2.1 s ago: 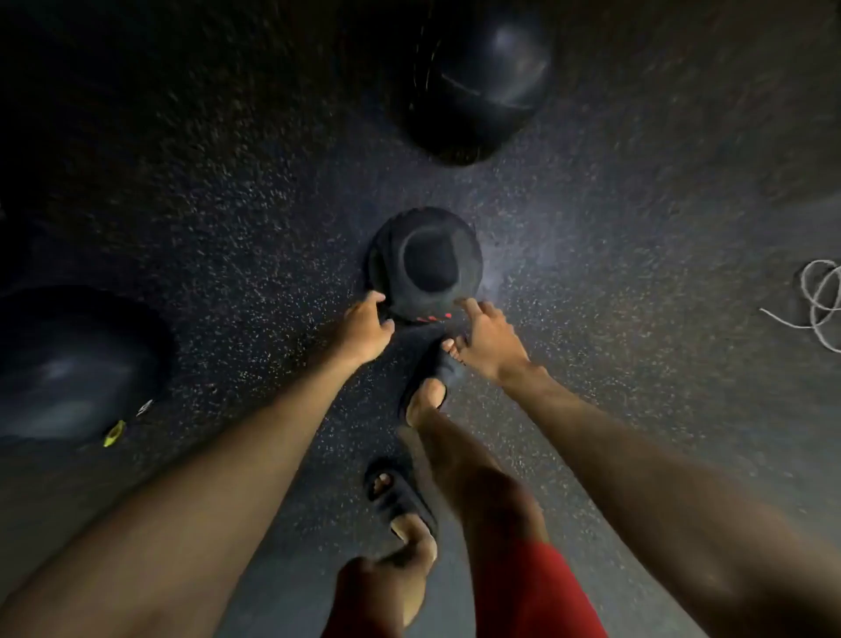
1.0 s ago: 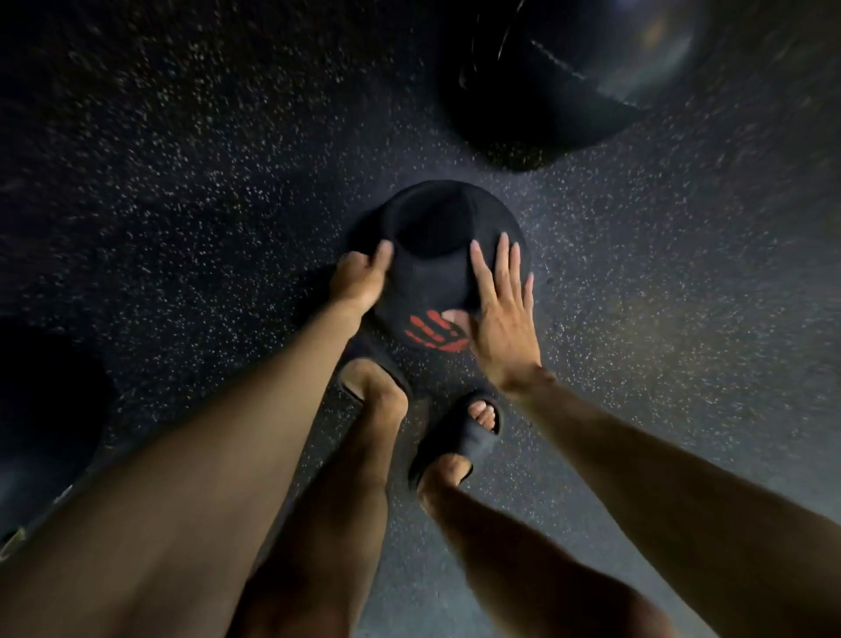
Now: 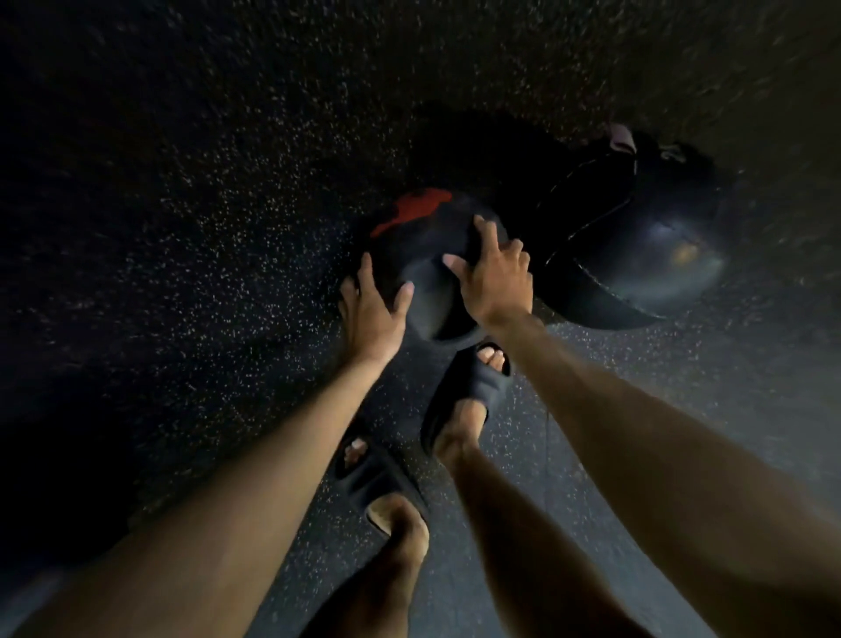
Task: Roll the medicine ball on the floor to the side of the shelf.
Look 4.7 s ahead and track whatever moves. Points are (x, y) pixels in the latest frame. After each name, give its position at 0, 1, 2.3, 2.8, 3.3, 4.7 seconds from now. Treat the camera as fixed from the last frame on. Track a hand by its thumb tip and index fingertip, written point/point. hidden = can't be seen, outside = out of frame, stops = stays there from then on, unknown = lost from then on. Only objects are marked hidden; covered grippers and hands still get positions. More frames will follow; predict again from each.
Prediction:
6 kg handled medicine ball with red handprint: (434, 267) (435, 113) outside outside outside outside
left hand: (408, 285)/(367, 254) (429, 92)/(382, 42) outside outside outside outside
right hand: (449, 246)/(483, 213) (468, 70)/(502, 46) outside outside outside outside

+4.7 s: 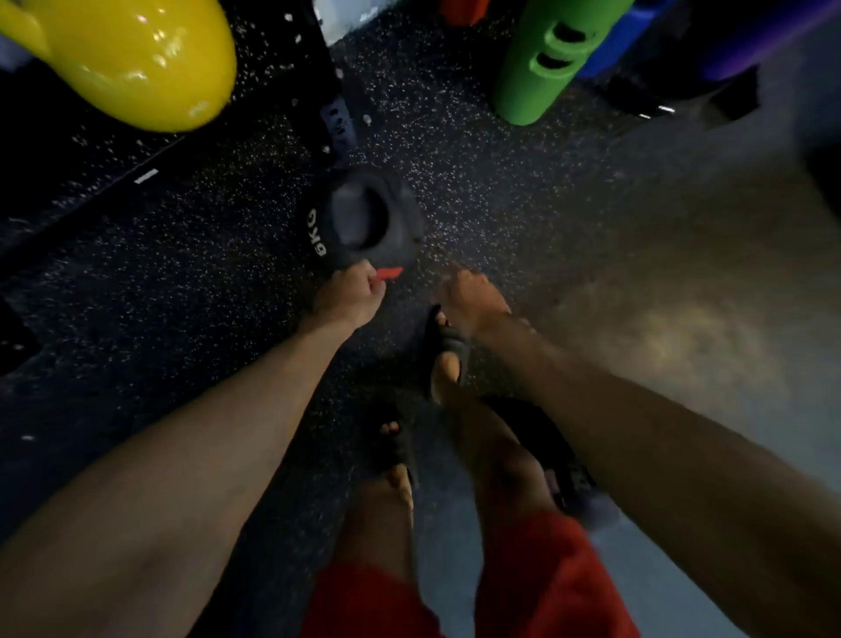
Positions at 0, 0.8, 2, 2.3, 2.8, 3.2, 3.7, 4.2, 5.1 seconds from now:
black 2 kg medicine ball with purple tab: (562, 471) (562, 471) (562, 471) (553, 461) (488, 441) (453, 433) (400, 404) (370, 381) (294, 341)
left hand: (379, 279)/(372, 277) (526, 603)/(511, 574) (598, 559)/(567, 530) (591, 542)/(548, 525) (490, 492)/(449, 496) (462, 489)/(421, 486) (389, 432)/(347, 437) (374, 415)/(327, 422) (240, 359)/(219, 364)
right hand: (445, 282)/(450, 287) (607, 632)/(605, 603) (632, 543)/(619, 494) (579, 523)/(578, 470) (528, 490)/(515, 457) (486, 476)/(471, 441) (416, 438)/(405, 401) (372, 401)/(353, 362) (265, 344)/(283, 308)

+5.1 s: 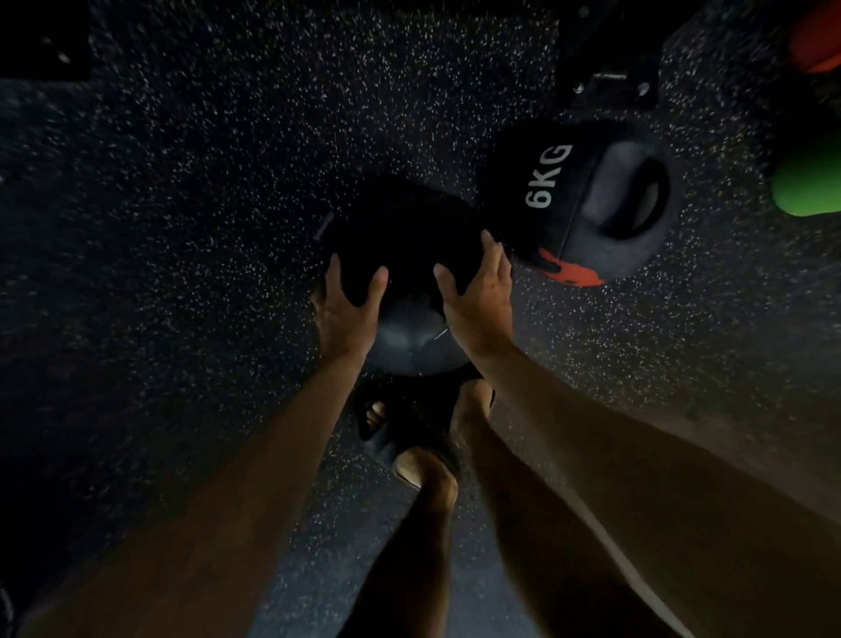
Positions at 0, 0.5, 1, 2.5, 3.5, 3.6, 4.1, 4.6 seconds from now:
black 2 kg medicine ball with purple tab: (411, 279) (414, 206) (434, 172) hidden hidden hidden hidden (263, 426)
left hand: (380, 261)/(335, 248) (404, 202)/(365, 163) (410, 177)/(389, 128) unknown
right hand: (439, 265)/(481, 234) (437, 185)/(482, 150) (476, 172)/(497, 144) unknown

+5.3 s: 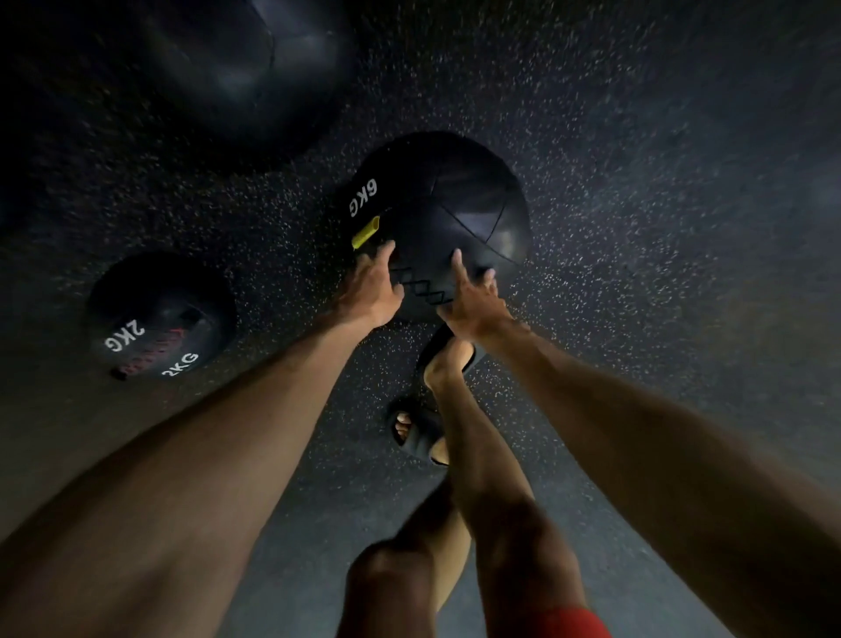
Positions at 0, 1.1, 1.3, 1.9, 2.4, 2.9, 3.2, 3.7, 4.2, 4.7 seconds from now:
black 6 kg medicine ball with yellow tabs: (439, 226) (482, 99) (483, 82) (524, 8) outside outside outside outside outside outside
left hand: (398, 284)/(389, 242) (475, 33)/outside outside outside outside outside outside outside outside outside
right hand: (441, 310)/(460, 252) (481, 98)/(536, 55) (490, 59)/(549, 20) outside outside outside outside outside outside outside

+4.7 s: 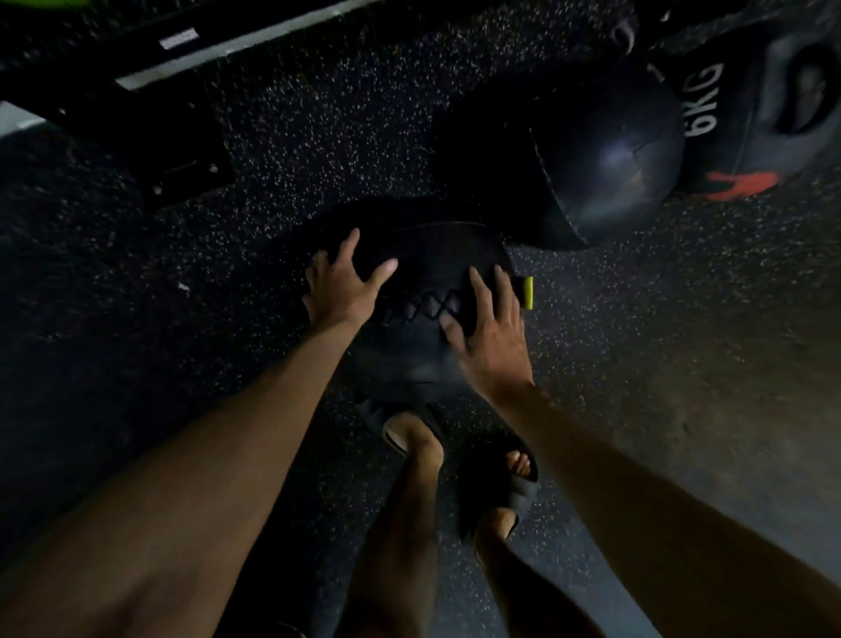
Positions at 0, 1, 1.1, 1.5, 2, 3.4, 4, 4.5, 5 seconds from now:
black 6 kg medicine ball with yellow tabs: (423, 300) (401, 230) (403, 233) (407, 249) (428, 313) stops
left hand: (389, 258)/(352, 233) (359, 166)/(327, 137) (360, 175)/(327, 146) (363, 239)/(336, 186) (314, 353)/(306, 328) outside outside outside outside
right hand: (444, 310)/(475, 267) (403, 187)/(440, 153) (403, 196)/(441, 160) (417, 263)/(448, 207) (388, 342)/(408, 336) outside outside outside outside

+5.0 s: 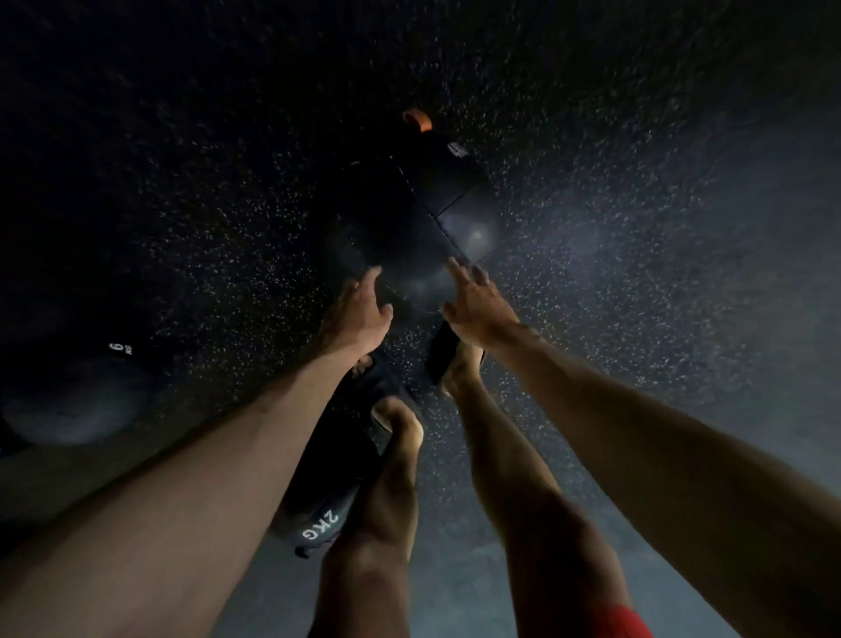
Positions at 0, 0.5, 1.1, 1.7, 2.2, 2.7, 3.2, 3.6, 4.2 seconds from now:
black 4 kg medicine ball with orange tabs: (414, 221) (421, 193) (430, 103) (424, 16) outside outside outside outside outside
left hand: (387, 302)/(376, 262) (385, 251)/(370, 182) (422, 40)/outside outside outside outside outside outside outside
right hand: (443, 306)/(451, 259) (428, 222)/(476, 170) (449, 112)/(491, 61) outside outside outside outside outside outside

